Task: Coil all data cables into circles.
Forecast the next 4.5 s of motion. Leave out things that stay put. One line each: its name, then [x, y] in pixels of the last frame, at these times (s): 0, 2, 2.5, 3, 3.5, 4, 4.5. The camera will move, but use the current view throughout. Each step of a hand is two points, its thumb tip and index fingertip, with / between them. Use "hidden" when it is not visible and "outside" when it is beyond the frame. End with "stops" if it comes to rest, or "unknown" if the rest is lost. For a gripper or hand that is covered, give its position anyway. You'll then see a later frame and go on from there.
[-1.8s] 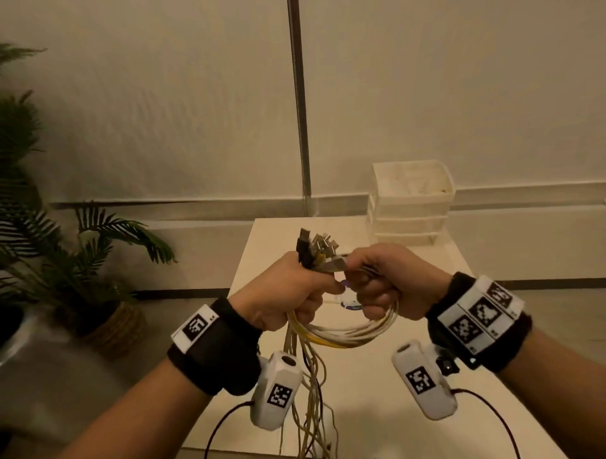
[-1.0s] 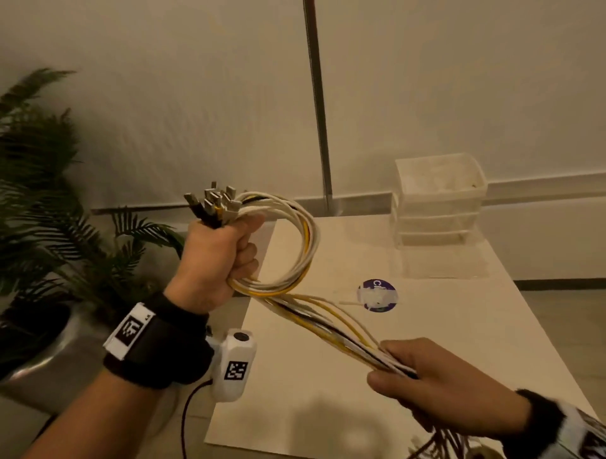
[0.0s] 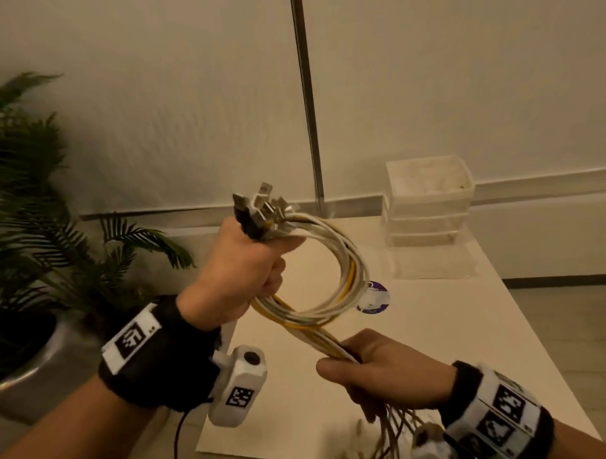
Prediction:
bundle of white, yellow and black data cables: [311, 270] hidden [358, 338] [347, 312] [370, 256] [362, 261] [372, 284]

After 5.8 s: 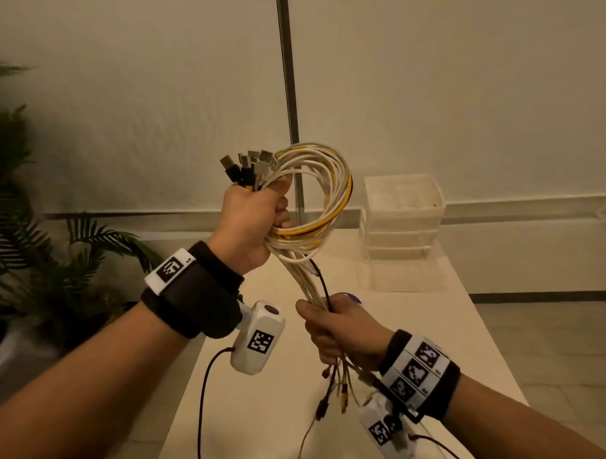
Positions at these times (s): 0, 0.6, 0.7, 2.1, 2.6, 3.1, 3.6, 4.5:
bundle of white, yellow and black data cables: [305, 203] [280, 230] [283, 234] [349, 319] [342, 306] [336, 296] [291, 224] [316, 280]
left hand: [290, 179]/[286, 185] [270, 207]/[269, 208] [275, 209]/[276, 211] [361, 280]/[358, 250] unknown
right hand: [292, 299]/[318, 325] [353, 324]/[367, 329] [363, 317]/[374, 321] [342, 226]/[328, 243] unknown

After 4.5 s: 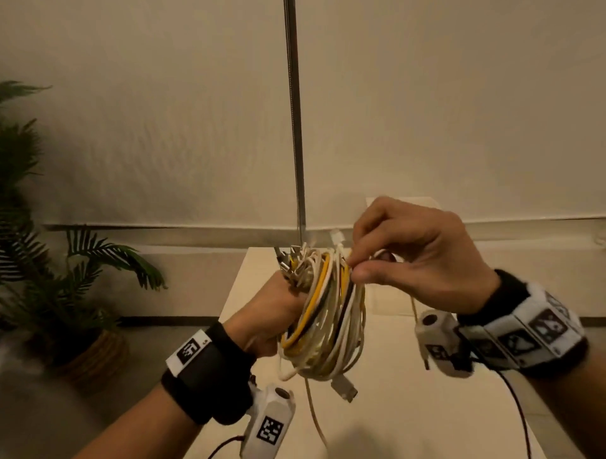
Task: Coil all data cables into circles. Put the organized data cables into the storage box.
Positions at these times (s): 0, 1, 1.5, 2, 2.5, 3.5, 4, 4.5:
bundle of white, yellow and black data cables: [324, 312] [338, 286] [300, 254] [319, 306] [321, 327] [352, 375] [391, 352] [419, 301]
left hand: [342, 295]/[346, 294] [333, 258]/[339, 252] [286, 241]/[286, 237] [299, 290]/[298, 282] [299, 314]/[294, 305] [347, 361]/[347, 349] [386, 334]/[385, 325] [422, 292]/[421, 287]
right hand: [349, 268]/[347, 256] [359, 270]/[336, 261] [367, 344]/[346, 303] [339, 275]/[332, 285] [323, 284]/[319, 319] [354, 373]/[359, 369] [406, 347]/[397, 334] [444, 292]/[431, 289]

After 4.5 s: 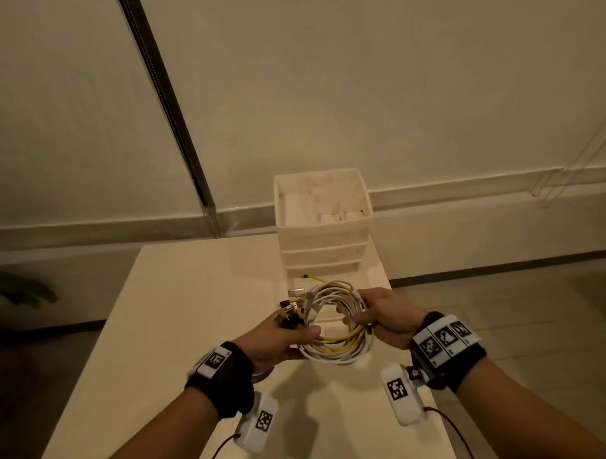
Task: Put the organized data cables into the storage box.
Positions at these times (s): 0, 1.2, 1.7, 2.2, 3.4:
bundle of white, yellow and black data cables: [332, 322] [329, 299] [322, 291] stops
left hand: [322, 332]/[323, 322] [324, 279]/[313, 287] [310, 291]/[300, 263] [292, 282]/[275, 255] [302, 309]/[284, 256]
right hand: [355, 321]/[342, 313] [343, 286]/[345, 288] [344, 277]/[341, 274] [358, 281]/[366, 251] [363, 298]/[352, 245]

